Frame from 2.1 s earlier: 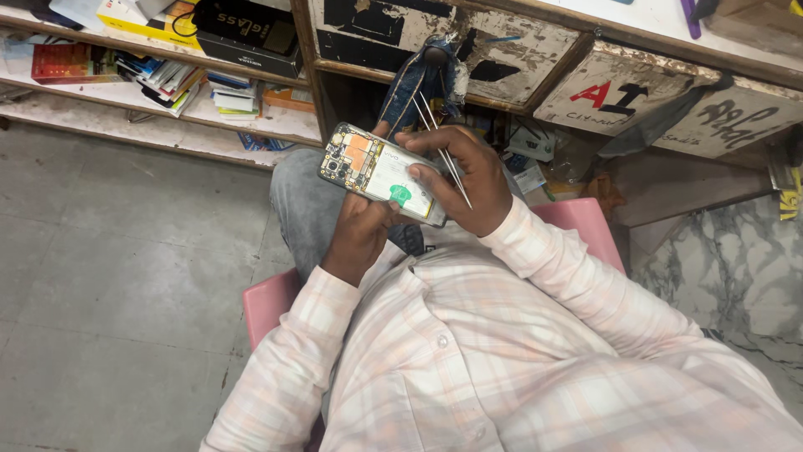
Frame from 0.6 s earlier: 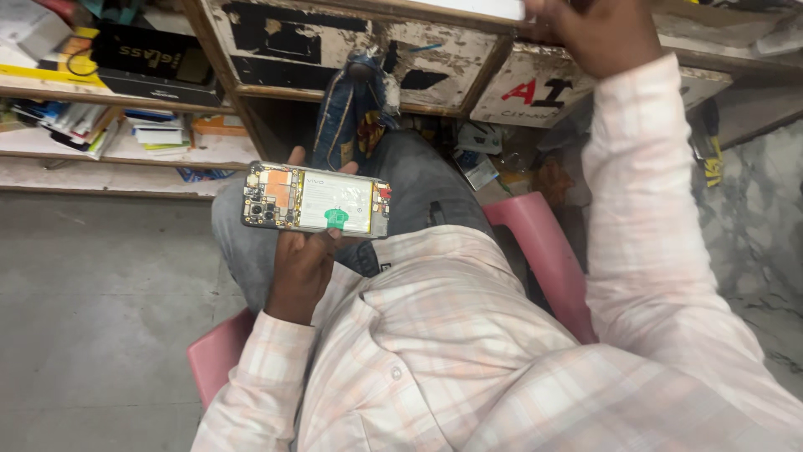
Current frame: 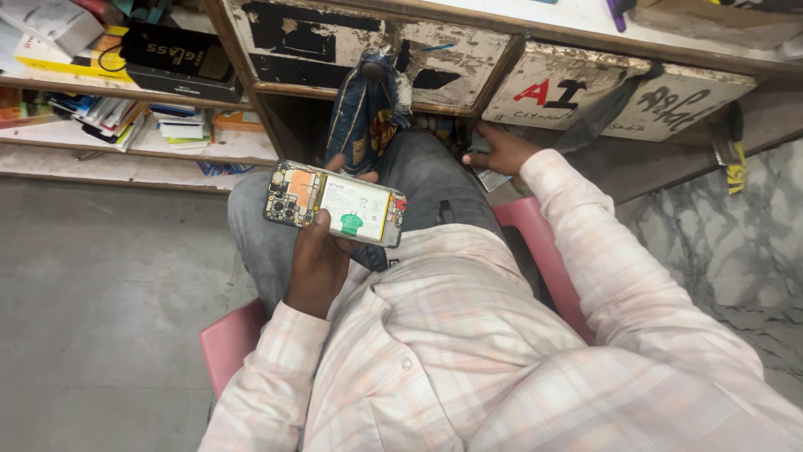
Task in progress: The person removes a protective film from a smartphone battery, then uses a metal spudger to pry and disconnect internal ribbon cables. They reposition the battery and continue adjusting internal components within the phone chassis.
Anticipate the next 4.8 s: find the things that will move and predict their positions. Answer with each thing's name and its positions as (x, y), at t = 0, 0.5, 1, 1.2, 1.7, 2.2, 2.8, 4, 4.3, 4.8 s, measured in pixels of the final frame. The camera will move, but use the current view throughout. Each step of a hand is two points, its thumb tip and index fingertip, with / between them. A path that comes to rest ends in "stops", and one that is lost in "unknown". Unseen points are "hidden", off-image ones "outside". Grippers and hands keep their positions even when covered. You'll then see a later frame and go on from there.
opened smartphone: (334, 205) (337, 217) (338, 221) (320, 214) (303, 208) (299, 205) (316, 205) (364, 228) (369, 233) (340, 207)
white phone battery: (354, 208) (357, 227) (356, 234) (339, 226) (319, 218) (318, 213) (334, 209) (378, 239) (383, 243) (351, 208)
metal pry tool on a cord: hidden hidden hidden hidden (547, 130) (488, 152) (469, 161) (361, 202) (368, 207) (373, 223)
left hand: (321, 214)/(339, 164) (334, 210)/(355, 186) (324, 210)/(352, 188) (312, 205)/(337, 182) (311, 211)/(314, 176) (299, 207)/(312, 170) (325, 228)/(329, 168) (372, 255)/(376, 219) (374, 259)/(381, 219) (353, 239)/(351, 177)
right hand: (466, 163)/(469, 130) (398, 154)/(390, 149) (374, 166)/(356, 180) (408, 219)/(397, 215) (557, 141)/(545, 127) (558, 124)/(551, 119) (474, 158)/(466, 150) (365, 210)/(362, 195) (372, 212)/(371, 201) (366, 243)/(361, 211)

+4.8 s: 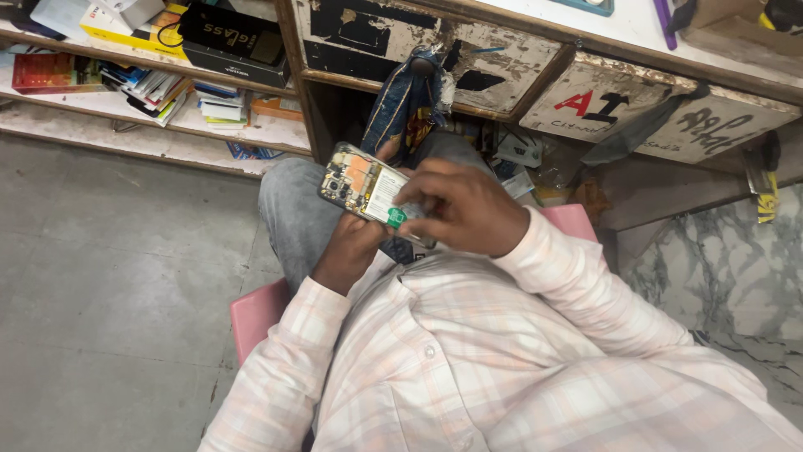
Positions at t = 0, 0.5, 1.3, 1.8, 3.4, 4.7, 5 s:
opened smartphone: (380, 196) (380, 195) (381, 198) (388, 202) (386, 225) stops
white phone battery: (390, 198) (387, 197) (388, 201) (402, 207) (448, 190) hidden outside
left hand: (389, 229)/(393, 168) (391, 229)/(380, 150) (393, 230)/(390, 158) (398, 233)/(403, 166) (357, 192)/(406, 185) (348, 190)/(422, 182) (345, 187)/(410, 170)
right hand: (405, 232)/(404, 200) (399, 238)/(403, 215) (405, 232)/(409, 218) (405, 252)/(409, 240) (480, 163)/(450, 169) unknown

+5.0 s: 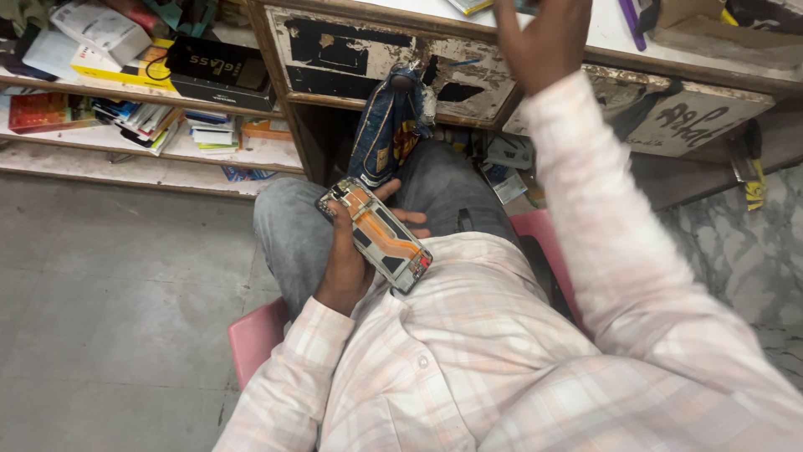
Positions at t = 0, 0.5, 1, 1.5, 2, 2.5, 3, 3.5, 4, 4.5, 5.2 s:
opened smartphone: (375, 236) (377, 224) (377, 220) (379, 222) (368, 219) (376, 220) (389, 229) (376, 219) (327, 209) (308, 202) (334, 207)
left hand: (329, 204)/(395, 183) (322, 213)/(387, 179) (384, 217)/(384, 181) (389, 224)/(385, 185) (379, 226)/(380, 183) (385, 229)/(388, 185) (389, 234)/(401, 195) (381, 227)/(388, 194) (330, 214)/(332, 175) (307, 204)/(300, 167) (339, 209)/(342, 175)
right hand: (491, 18)/(502, 17) (396, 221)/(398, 206) (406, 209)/(401, 204) (401, 211)/(405, 206) (500, 178)/(506, 176) (506, 180)/(511, 147) (419, 150)/(383, 147) (380, 150)/(340, 148) (416, 207)/(406, 207) (677, 125)/(666, 119) (614, 111)/(606, 110)

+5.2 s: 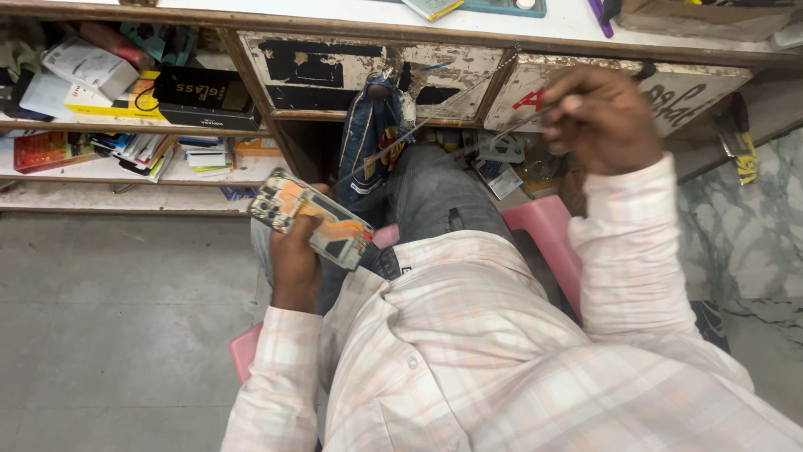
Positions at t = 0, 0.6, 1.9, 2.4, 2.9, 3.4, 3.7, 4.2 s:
opened smartphone: (311, 220) (344, 244) (358, 237) (359, 238) (365, 237) stops
metal pry tool on a cord: (517, 124) (378, 195) (369, 194) (370, 194) (374, 196) (393, 182) (386, 225) (374, 253)
left hand: (316, 222)/(317, 188) (353, 240)/(363, 213) (365, 224)/(364, 211) (361, 224)/(366, 210) (364, 223)/(371, 210) (355, 245)/(368, 201) (361, 260)/(362, 198) (369, 266)/(368, 194)
right hand: (565, 101)/(557, 101) (398, 190)/(385, 188) (381, 210)/(374, 198) (380, 208)/(375, 197) (378, 202)/(374, 191) (404, 189)/(398, 177) (394, 225)/(383, 216) (386, 255)/(376, 244)

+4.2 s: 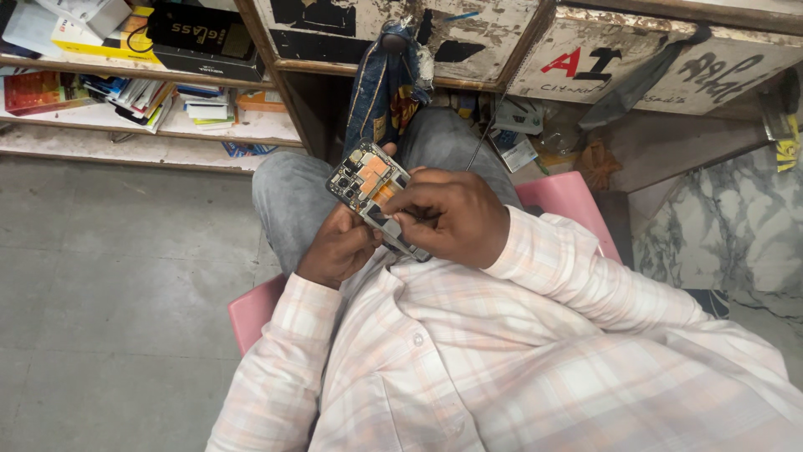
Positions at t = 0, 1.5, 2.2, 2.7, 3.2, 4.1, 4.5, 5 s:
opened smartphone: (380, 201) (388, 205) (380, 204) (378, 200) (374, 186) (382, 186) (361, 179) (371, 191)
metal pry tool on a cord: (388, 220) (398, 228) (414, 243) (417, 244) (405, 191) (391, 214) (410, 219) (404, 220)
left hand: (381, 232)/(383, 154) (381, 225)/(385, 157) (374, 227)/(381, 152) (375, 214)/(374, 145) (373, 221)/(360, 147) (350, 189)/(395, 167) (316, 181)/(323, 131) (325, 175)/(373, 157)
right hand: (400, 223)/(391, 209) (412, 228)/(400, 222) (427, 243)/(414, 239) (431, 243)/(420, 241) (415, 194)/(408, 201) (391, 220)/(392, 210) (407, 229)/(405, 214) (404, 229)/(404, 220)

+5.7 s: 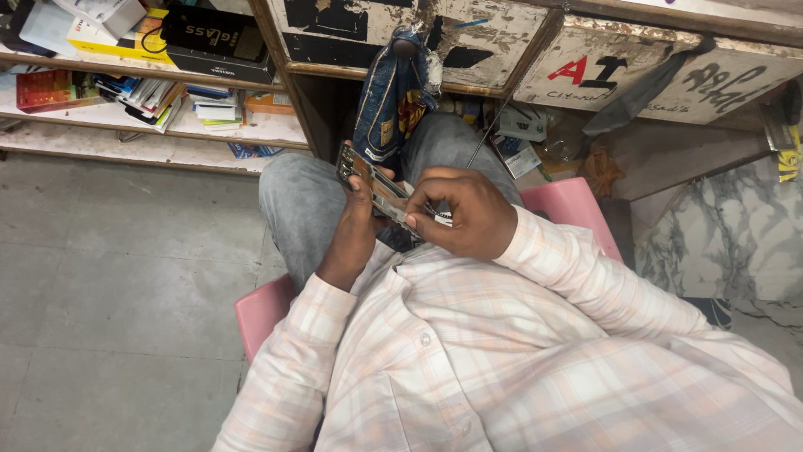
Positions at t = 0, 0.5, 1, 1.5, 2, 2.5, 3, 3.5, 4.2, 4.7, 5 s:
metal pry tool on a cord: (404, 217) (404, 208) (420, 153) (416, 202) (386, 226) (386, 223) (384, 225) (385, 225) (386, 223) (389, 227) (394, 231)
left hand: (348, 180)/(387, 172) (340, 177)/(380, 171) (316, 175)/(364, 140) (295, 187)/(371, 134) (304, 198)/(382, 140) (311, 198)/(384, 142) (312, 198)/(384, 142) stops
right hand: (410, 222)/(416, 218) (418, 214)/(422, 210) (443, 165)/(442, 158) (424, 204)/(418, 180) (394, 230)/(389, 219) (395, 231)/(388, 216) (393, 233)/(387, 221) (396, 229)/(389, 219) (398, 226)/(389, 215) (399, 233)/(390, 221) (405, 236)/(394, 225)

